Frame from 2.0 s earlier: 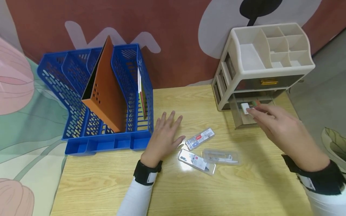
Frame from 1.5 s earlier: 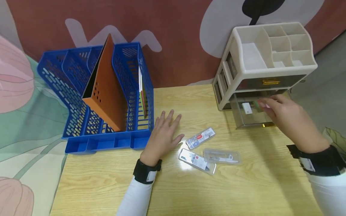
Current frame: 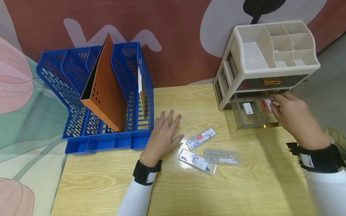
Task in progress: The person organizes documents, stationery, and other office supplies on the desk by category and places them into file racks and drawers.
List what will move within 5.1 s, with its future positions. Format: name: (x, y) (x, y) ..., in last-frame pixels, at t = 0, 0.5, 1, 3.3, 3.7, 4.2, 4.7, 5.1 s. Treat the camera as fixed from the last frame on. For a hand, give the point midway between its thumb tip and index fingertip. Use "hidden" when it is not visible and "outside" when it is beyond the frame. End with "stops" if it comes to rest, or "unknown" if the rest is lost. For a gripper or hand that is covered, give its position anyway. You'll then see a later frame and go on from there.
translucent middle drawer with gold handle: (258, 114) (258, 114) (258, 114) (258, 100) (259, 95) stops
right hand: (272, 101) (279, 112) (291, 126) (269, 101) (266, 94) (268, 96) (260, 103) (255, 103)

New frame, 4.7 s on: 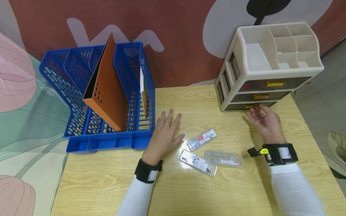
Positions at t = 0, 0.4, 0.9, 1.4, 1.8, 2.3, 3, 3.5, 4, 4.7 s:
translucent bottom drawer with gold handle: (249, 106) (249, 106) (251, 107) (253, 112) (256, 116) (256, 119) (257, 122) stops
frosted clear compass case: (223, 158) (223, 158) (223, 158) (223, 158) (223, 158) (223, 158) (223, 158) (224, 158) (221, 156) (219, 152)
right hand: (262, 105) (257, 105) (258, 108) (264, 118) (268, 127) (267, 133) (257, 142) (234, 148) (225, 158) (223, 156)

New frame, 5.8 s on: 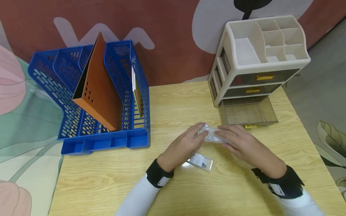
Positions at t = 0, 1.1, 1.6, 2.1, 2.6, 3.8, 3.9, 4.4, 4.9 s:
frosted clear compass case: (215, 135) (243, 111) (241, 107) (233, 107) (230, 111) (228, 108) stops
small clear case with blue compass and red label: (202, 129) (202, 129) (202, 129) (202, 129) (202, 129) (202, 129) (202, 129) (194, 136) (190, 132)
left hand: (207, 136) (186, 128) (181, 131) (179, 132) (177, 131) (185, 134) (186, 134) stops
right hand: (220, 138) (250, 115) (245, 109) (239, 107) (233, 107) (214, 123) (209, 127) (200, 134) (197, 132)

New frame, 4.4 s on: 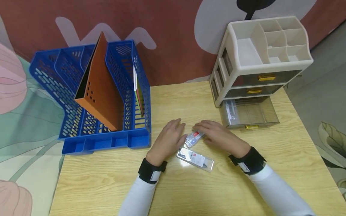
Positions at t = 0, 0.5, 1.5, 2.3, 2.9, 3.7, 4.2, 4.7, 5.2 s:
small clear case with blue compass and red label: (196, 137) (193, 133) (196, 124) (194, 121) (194, 124) (218, 116) (235, 112) (247, 112) (252, 109)
left hand: (187, 130) (188, 132) (191, 130) (187, 121) (187, 120) (178, 118) (178, 124) (177, 129) (175, 131)
right hand: (201, 134) (199, 132) (203, 122) (206, 123) (206, 125) (227, 122) (242, 119) (255, 120) (258, 115)

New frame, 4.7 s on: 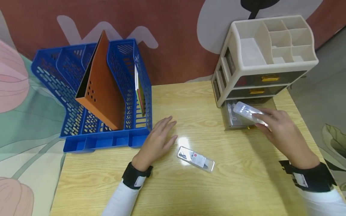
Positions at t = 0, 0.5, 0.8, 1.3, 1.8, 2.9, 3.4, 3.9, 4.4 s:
small clear case with blue compass and red label: (249, 113) (254, 110) (253, 107) (247, 109) (245, 110) stops
clear case with dark compass and white label: (196, 159) (196, 159) (196, 159) (196, 159) (196, 159) (196, 159) (198, 160) (198, 160) (198, 144)
left hand: (178, 129) (176, 131) (177, 133) (177, 134) (177, 133) (185, 144) (192, 161) (193, 153) (189, 140)
right hand: (257, 121) (261, 116) (259, 112) (250, 109) (246, 109) (227, 124) (214, 138) (208, 145) (208, 141)

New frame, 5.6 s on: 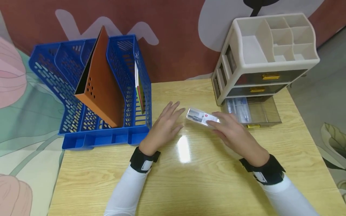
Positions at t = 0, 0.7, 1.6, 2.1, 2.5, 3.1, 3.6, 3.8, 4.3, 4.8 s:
clear case with dark compass and white label: (204, 118) (241, 116) (259, 106) (257, 106) (254, 108) stops
left hand: (185, 118) (175, 120) (176, 129) (175, 131) (175, 132) (175, 131) (180, 128) stops
right hand: (212, 127) (250, 125) (267, 114) (261, 108) (257, 110) (254, 109) (267, 111) (274, 117) (271, 128) (262, 127)

